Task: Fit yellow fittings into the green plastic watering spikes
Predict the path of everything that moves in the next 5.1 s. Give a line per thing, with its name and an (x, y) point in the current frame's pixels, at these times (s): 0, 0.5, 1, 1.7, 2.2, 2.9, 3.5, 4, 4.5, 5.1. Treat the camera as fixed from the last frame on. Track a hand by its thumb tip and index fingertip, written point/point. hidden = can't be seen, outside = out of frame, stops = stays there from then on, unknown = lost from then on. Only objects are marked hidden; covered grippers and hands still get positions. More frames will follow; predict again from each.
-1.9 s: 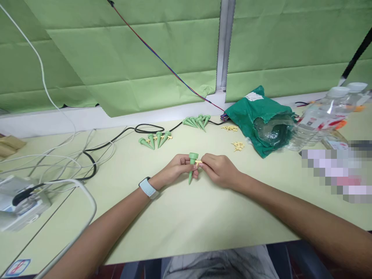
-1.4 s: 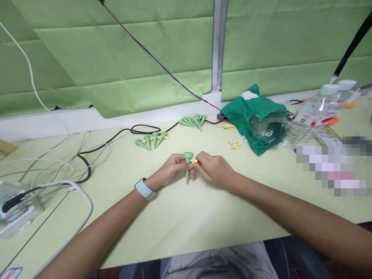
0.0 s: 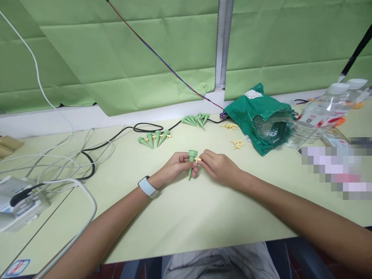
green watering spike: (191, 163) (191, 163) (191, 164) (195, 157) (196, 156) (170, 138) (170, 136) (172, 136) (168, 138) (168, 138)
yellow valve fitting: (198, 160) (198, 159) (197, 159) (202, 155) (203, 154) (175, 141) stops
green watering spike: (189, 122) (189, 122) (189, 122) (189, 122) (189, 122) (189, 122) (189, 122) (189, 122) (187, 117) (197, 121)
left hand: (199, 164)/(200, 166) (199, 164)/(200, 165) (198, 164)/(198, 166) (198, 160)/(197, 161) (199, 160)/(201, 161) (173, 141)/(172, 143) (168, 139)/(167, 140) (167, 140)/(171, 138) (199, 123)/(196, 122) (198, 123)/(195, 120)
right hand: (200, 164)/(202, 166) (199, 160)/(203, 167) (199, 160)/(201, 169) (200, 156)/(202, 162) (199, 155)/(203, 161) (202, 160)/(199, 157) (201, 161)/(198, 159) stops

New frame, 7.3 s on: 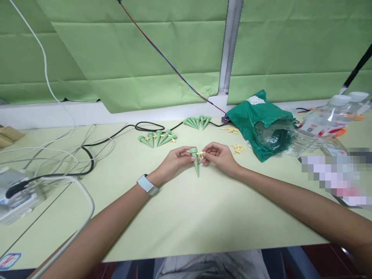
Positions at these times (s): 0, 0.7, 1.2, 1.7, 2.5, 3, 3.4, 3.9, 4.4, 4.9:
green watering spike: (195, 160) (194, 161) (196, 161) (197, 167) (196, 167) (196, 165) (194, 167) (190, 161) (189, 163) (196, 168)
yellow valve fitting: (201, 154) (200, 156) (201, 156) (201, 161) (200, 162) (200, 161) (199, 162) (194, 155) (194, 158) (202, 164)
small yellow screw pin: hidden hidden hidden hidden hidden hidden hidden (236, 150) (227, 154) (210, 164)
left hand: (196, 158)/(197, 148) (195, 156)/(195, 151) (196, 156)/(197, 149) (196, 162)/(197, 156) (196, 162)/(196, 158) (196, 161)/(198, 156) (196, 161)/(198, 156) (191, 154)/(191, 153) (193, 160)/(190, 153) (202, 166)/(200, 159)
right hand: (202, 154)/(203, 152) (201, 157)/(202, 156) (202, 157)/(203, 156) (202, 162)/(203, 161) (199, 163)/(201, 163) (199, 162)/(201, 160) (202, 160)/(203, 160) (241, 150)/(238, 151) (229, 157)/(226, 156) (213, 167)/(210, 167)

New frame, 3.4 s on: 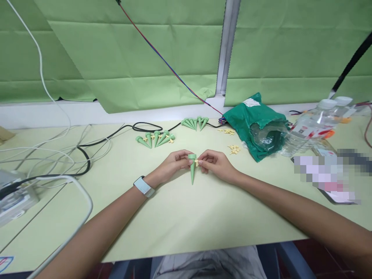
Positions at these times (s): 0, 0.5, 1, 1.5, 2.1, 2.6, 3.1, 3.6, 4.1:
green watering spike: (192, 167) (189, 161) (188, 163) (194, 168) (199, 171) stops
yellow valve fitting: (197, 162) (193, 155) (192, 158) (200, 164) (204, 166) stops
small yellow screw pin: hidden (233, 150) (224, 155) (208, 164) (207, 166) stops
left hand: (194, 161)/(196, 157) (190, 155)/(189, 153) (191, 160)/(188, 153) (200, 166)/(198, 159) (206, 169)/(201, 161) (208, 171)/(202, 162) (206, 169)/(202, 160) (206, 169)/(201, 161) (209, 171)/(204, 163)
right hand: (200, 160)/(201, 160) (238, 150)/(235, 151) (227, 158)/(224, 156) (211, 166)/(208, 167) (208, 166)/(207, 168) (210, 167)/(209, 173) (211, 168)/(208, 168) (208, 168)/(208, 171) (207, 169)/(212, 177)

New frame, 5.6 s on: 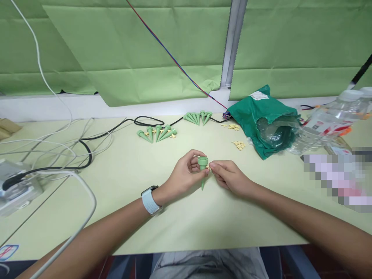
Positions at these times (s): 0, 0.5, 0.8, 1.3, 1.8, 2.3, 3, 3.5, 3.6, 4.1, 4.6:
green watering spike: (203, 168) (202, 168) (204, 170) (203, 169) (204, 169) (207, 166) (207, 169) (203, 158) (197, 153) (176, 141) (173, 137)
yellow valve fitting: (208, 167) (207, 164) (209, 165) (210, 166) (212, 166) (212, 162) (211, 164) (206, 164) (198, 159) (176, 145) (174, 141)
small yellow screw pin: (209, 167) (210, 164) (211, 165) (213, 166) (214, 165) (214, 161) (214, 164) (208, 164) (200, 160) (177, 147) (174, 143)
left hand: (213, 170)/(207, 159) (212, 167)/(206, 157) (211, 168)/(208, 158) (212, 169)/(206, 158) (211, 167)/(210, 159) (210, 168)/(208, 162) (210, 169)/(205, 167) (203, 163)/(205, 158) (194, 157)/(197, 152) (170, 141)/(172, 140) (164, 141)/(167, 140)
right hand: (211, 163)/(220, 176) (211, 160)/(216, 174) (213, 165)/(215, 172) (210, 159)/(216, 172) (212, 160)/(213, 162) (210, 162)/(214, 161) (209, 165)/(213, 164) (207, 168)/(209, 165) (208, 168)/(207, 167) (211, 169)/(208, 171) (211, 169)/(207, 171)

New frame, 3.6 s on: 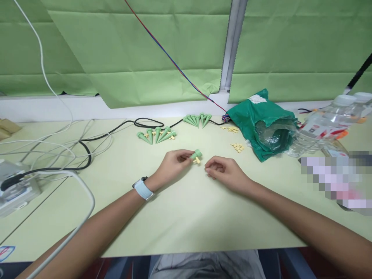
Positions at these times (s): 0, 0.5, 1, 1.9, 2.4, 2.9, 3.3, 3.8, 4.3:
green watering spike: (196, 155) (176, 143) (173, 139) stops
yellow valve fitting: (197, 161) (176, 147) (173, 143) stops
small yellow screw pin: (199, 162) (176, 149) (174, 145) stops
green watering spike: (207, 120) (207, 120) (207, 120) (207, 120) (207, 120) (206, 121) (208, 129) (185, 150) (183, 154)
left hand: (194, 159)/(197, 154) (170, 144)/(172, 142) (164, 143)/(166, 142) (162, 143)/(163, 139) (175, 150)/(174, 154) (192, 164)/(190, 170) (190, 162)/(189, 167) (184, 146)/(186, 140) (183, 146)/(185, 144)
right hand: (207, 171)/(206, 170) (210, 171)/(207, 173) (210, 172)/(206, 173) (209, 171)/(206, 173) (202, 137)/(202, 133) (201, 128)/(202, 126) (209, 131)/(207, 127) (197, 167)/(187, 156) (214, 138)/(212, 136)

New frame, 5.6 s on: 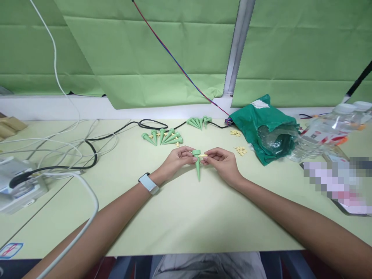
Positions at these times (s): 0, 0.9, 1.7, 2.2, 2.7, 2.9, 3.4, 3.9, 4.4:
green watering spike: (198, 163) (197, 169) (197, 170) (198, 172) (196, 168) (195, 161) (193, 157) (198, 166) (198, 167)
yellow valve fitting: (203, 156) (202, 163) (202, 164) (202, 167) (201, 164) (199, 157) (195, 151) (201, 161) (202, 162)
small yellow screw pin: hidden hidden hidden hidden hidden hidden (240, 150) (216, 162) (212, 163)
left hand: (197, 159)/(198, 152) (199, 166)/(194, 160) (199, 166)/(197, 160) (200, 168)/(198, 163) (198, 164)/(199, 158) (196, 158)/(199, 153) (195, 154)/(195, 151) (204, 166)/(203, 160) (205, 168)/(203, 163)
right hand: (204, 157)/(206, 155) (202, 166)/(204, 164) (201, 167)/(203, 167) (202, 168)/(204, 167) (201, 164)/(202, 164) (216, 154)/(216, 155) (245, 155)/(244, 156) (217, 163)/(216, 164) (213, 164)/(212, 164)

